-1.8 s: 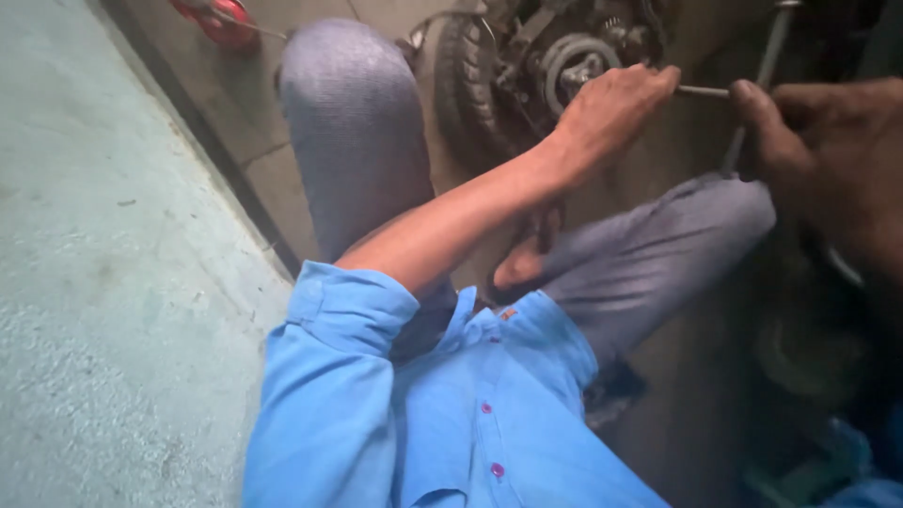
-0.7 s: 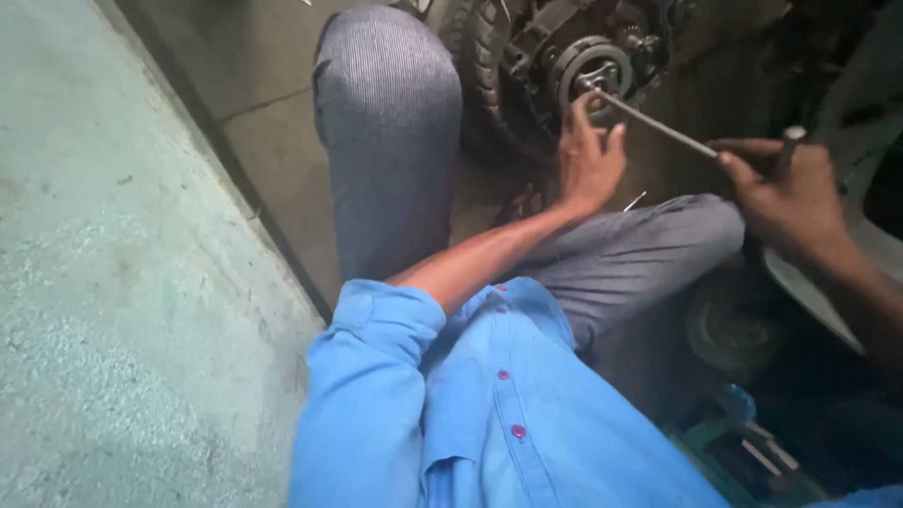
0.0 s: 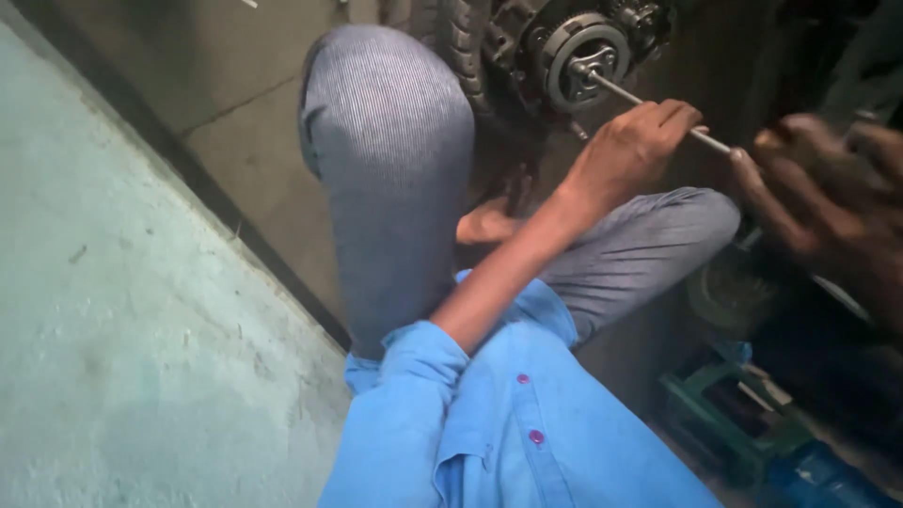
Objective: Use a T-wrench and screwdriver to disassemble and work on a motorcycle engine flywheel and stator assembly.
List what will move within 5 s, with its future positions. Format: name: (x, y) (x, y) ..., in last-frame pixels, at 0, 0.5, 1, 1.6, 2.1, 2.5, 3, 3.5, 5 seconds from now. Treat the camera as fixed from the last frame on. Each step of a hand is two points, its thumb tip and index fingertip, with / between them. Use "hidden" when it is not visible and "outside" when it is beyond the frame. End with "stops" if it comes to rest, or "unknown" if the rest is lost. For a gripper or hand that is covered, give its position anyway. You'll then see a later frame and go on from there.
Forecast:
metal T-handle socket wrench: (701, 135) (689, 130) (697, 147) (680, 125) (715, 166) (696, 165) (691, 166) (708, 145) (608, 169)
left hand: (675, 128)/(692, 112) (610, 88)/(605, 69) (629, 100)/(607, 85) (610, 107)/(600, 85) (606, 116)/(593, 104) (616, 112)/(598, 83) (612, 113)/(604, 84) (608, 107)/(603, 83) outside
right hand: (777, 196)/(740, 150) (754, 239)/(729, 166) (728, 196)/(718, 150) (700, 264)/(664, 190) (756, 198)/(752, 187) (735, 269)/(735, 202) (753, 264)/(748, 203) (794, 213)/(739, 152) (679, 176)/(700, 97)

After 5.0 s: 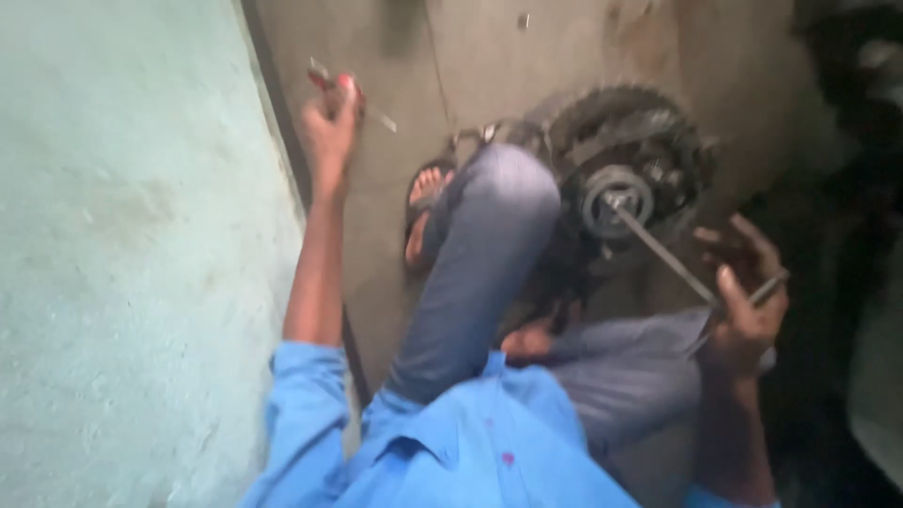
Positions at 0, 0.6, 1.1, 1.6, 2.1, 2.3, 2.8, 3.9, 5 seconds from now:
metal T-handle socket wrench: (672, 262) (710, 284) (759, 371) (718, 268) (720, 261) (723, 335) (766, 291) (751, 349) (764, 361)
red oil can with long spout: (343, 93) (334, 52) (325, 35) outside stops
left hand: (359, 89)/(356, 93) (345, 52)/(353, 59) (304, 38)/(331, 56) (341, 155)/(331, 157) (423, 230)/(418, 225) (463, 179)/(457, 174) (448, 95)/(442, 81) (693, 298)/(738, 242) (736, 288)/(738, 262)
right hand: (730, 273)/(742, 218) (796, 313)/(801, 268) (893, 405)/(877, 365) (791, 258)/(781, 226) (807, 287)/(777, 252) (853, 422)/(815, 389) (806, 351)/(789, 315) (790, 420)/(775, 378) (770, 428)/(779, 398)

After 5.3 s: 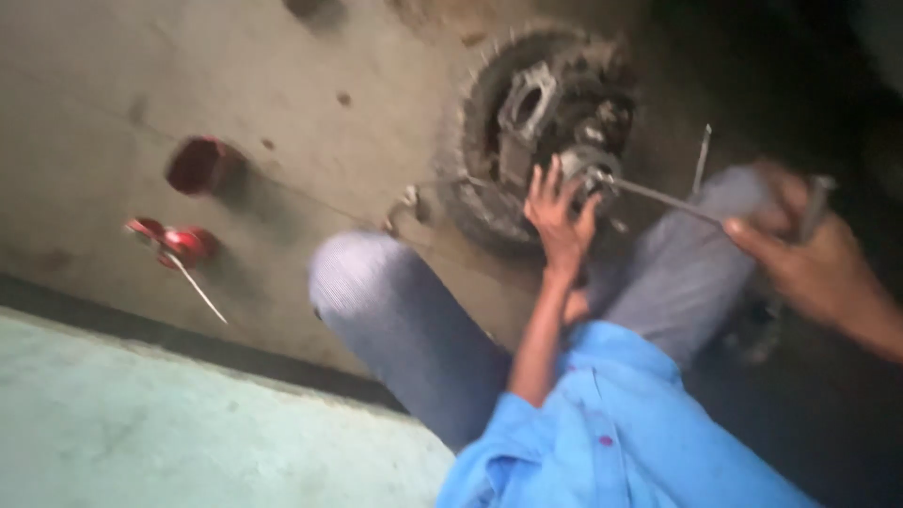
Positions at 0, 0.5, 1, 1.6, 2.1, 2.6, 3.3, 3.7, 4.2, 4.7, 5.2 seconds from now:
metal T-handle socket wrench: (698, 213) (658, 199) (685, 186) (686, 204) (682, 185) (683, 187) (678, 173) (654, 230) (635, 194) (687, 188) (671, 208)
left hand: (601, 198)/(583, 177) (582, 188)/(574, 172) (587, 179)/(579, 170) (616, 182)/(582, 160) (611, 175)/(576, 158) (607, 178)/(577, 164) (604, 179)/(580, 168) (577, 191)/(563, 176) (581, 181)/(563, 158) (604, 185)/(575, 165) (604, 183)/(581, 164)
right hand: (736, 231)/(756, 194) (750, 322)/(664, 244) (752, 222)/(738, 211) (787, 256)/(751, 223) (786, 244)/(747, 205) (810, 200)/(729, 193) (739, 168)/(725, 148) (687, 279)/(653, 245) (685, 215)/(676, 208) (746, 235)/(737, 215) (748, 256)/(703, 218)

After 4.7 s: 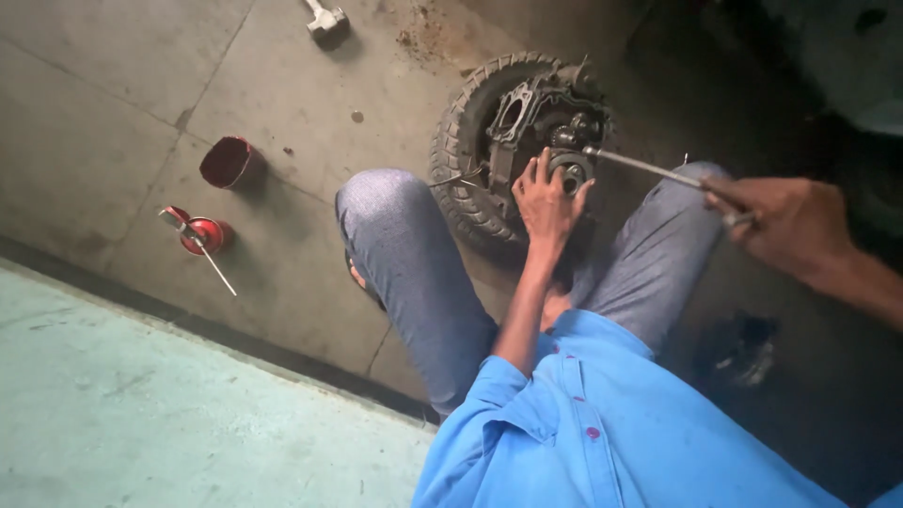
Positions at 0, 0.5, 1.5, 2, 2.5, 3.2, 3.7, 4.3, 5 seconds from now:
metal T-handle socket wrench: (663, 172) (650, 190) (646, 188) (630, 181) (659, 162) (645, 159) (654, 175) (651, 170) (640, 152)
left hand: (590, 183)/(562, 167) (590, 182)/(567, 167) (584, 174)/(555, 158) (577, 176)/(555, 161) (577, 166)/(557, 154) (572, 163)/(553, 153) (573, 168)/(558, 155) (586, 159)/(553, 149) (578, 159)/(556, 148)
right hand: (724, 208)/(714, 191) (729, 227)/(679, 195) (712, 224)/(684, 200) (695, 220)/(649, 189) (697, 142)/(719, 100) (716, 167)/(681, 141) (731, 177)/(732, 180) (735, 197)/(701, 173) (727, 161)/(682, 145)

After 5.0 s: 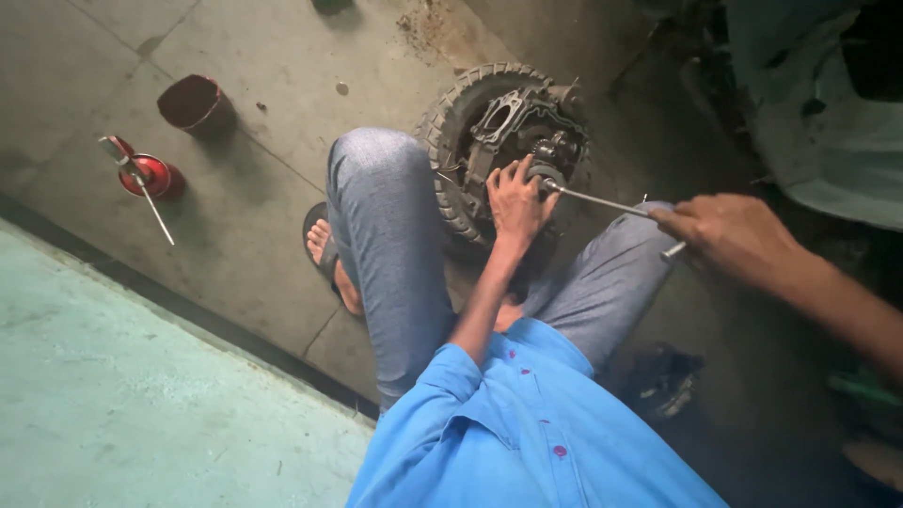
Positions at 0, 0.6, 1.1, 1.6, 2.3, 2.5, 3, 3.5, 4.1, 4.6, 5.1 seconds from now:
metal T-handle socket wrench: (618, 206) (624, 212) (659, 208) (621, 223) (612, 196) (625, 199) (634, 210) (607, 216) (619, 223) (639, 238) (692, 291)
left hand: (556, 197)/(539, 181) (558, 203)/(542, 183) (553, 208)/(541, 181) (550, 206)/(541, 179) (551, 201)/(546, 178) (559, 202)/(546, 179) (635, 218)/(640, 190) (649, 234)/(646, 218) (649, 233)/(650, 228) (645, 231)/(641, 214) (562, 220)/(567, 174)
right hand: (688, 235)/(655, 210) (679, 239)/(648, 211) (698, 226)/(693, 219) (667, 254)/(656, 239) (679, 228)/(632, 197) (672, 206)/(659, 196) (694, 181)/(705, 140) unknown

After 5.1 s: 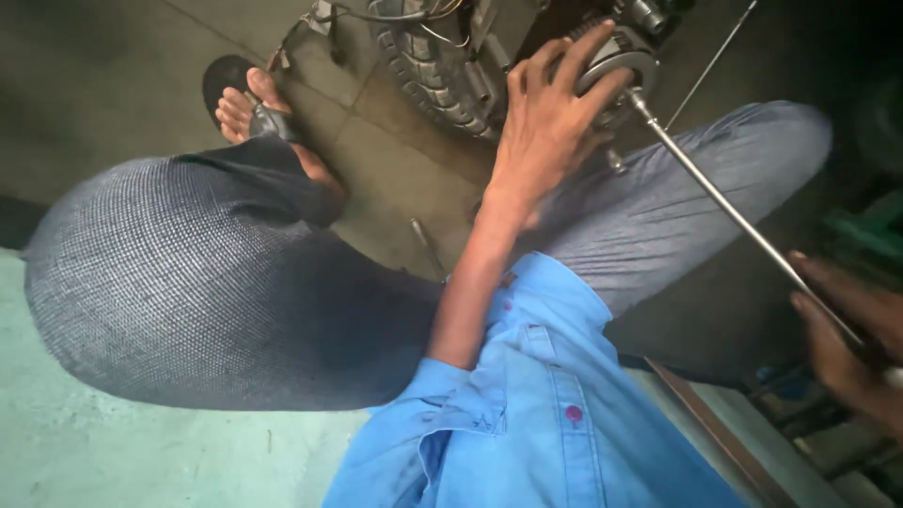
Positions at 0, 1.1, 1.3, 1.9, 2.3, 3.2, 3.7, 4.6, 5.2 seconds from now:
metal T-handle socket wrench: (736, 216) (693, 195) (711, 194) (719, 179) (713, 177) (707, 170) (738, 144) (740, 177) (705, 171)
left hand: (595, 132)/(623, 68) (612, 122)/(598, 72) (620, 115)/(596, 69) (618, 121)/(594, 75) (617, 114)/(593, 65) (621, 109)/(594, 59) (625, 101)/(594, 53) (622, 112)/(598, 50) (610, 117)/(606, 38)
right hand: (800, 298)/(799, 258) (779, 292)/(770, 264) (789, 288)/(776, 262) (822, 285)/(799, 249) (807, 267)/(797, 227) (779, 246)/(770, 219) (858, 215)/(813, 190) (804, 241)/(807, 216) (792, 243)/(763, 210)

